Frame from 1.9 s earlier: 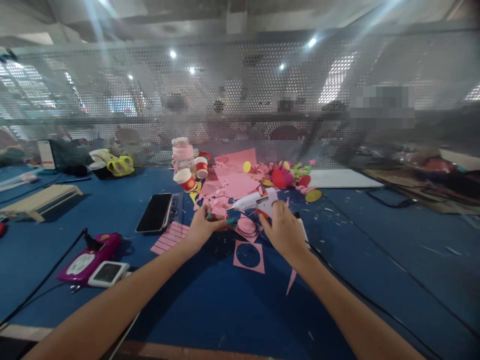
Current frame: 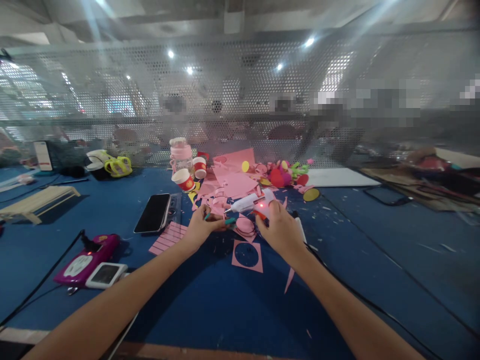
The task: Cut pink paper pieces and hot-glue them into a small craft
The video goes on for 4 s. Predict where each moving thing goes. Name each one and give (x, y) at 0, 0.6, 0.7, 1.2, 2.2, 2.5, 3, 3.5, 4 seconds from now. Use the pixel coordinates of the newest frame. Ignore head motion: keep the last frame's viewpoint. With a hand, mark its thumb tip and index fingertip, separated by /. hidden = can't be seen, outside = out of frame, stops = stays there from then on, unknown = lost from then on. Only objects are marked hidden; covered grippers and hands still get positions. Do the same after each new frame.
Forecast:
white hot glue gun: (256, 202) (284, 206) (287, 207) (306, 209) (311, 216) stops
narrow pink paper strip: (239, 207) (239, 207) (239, 207) (239, 207) (250, 207) (248, 205) (235, 214) (243, 222) (239, 208)
teal-handled craft tool: (229, 221) (228, 221) (228, 221) (228, 221) (228, 220) (229, 219) (233, 229) (239, 239) (230, 214)
left hand: (229, 221)/(209, 214) (228, 220)/(209, 215) (228, 220)/(209, 215) (227, 219)/(208, 215) (228, 220)/(210, 216) (228, 220)/(209, 215) (233, 226)/(216, 219) (240, 239)/(224, 226) (230, 233)/(242, 228)

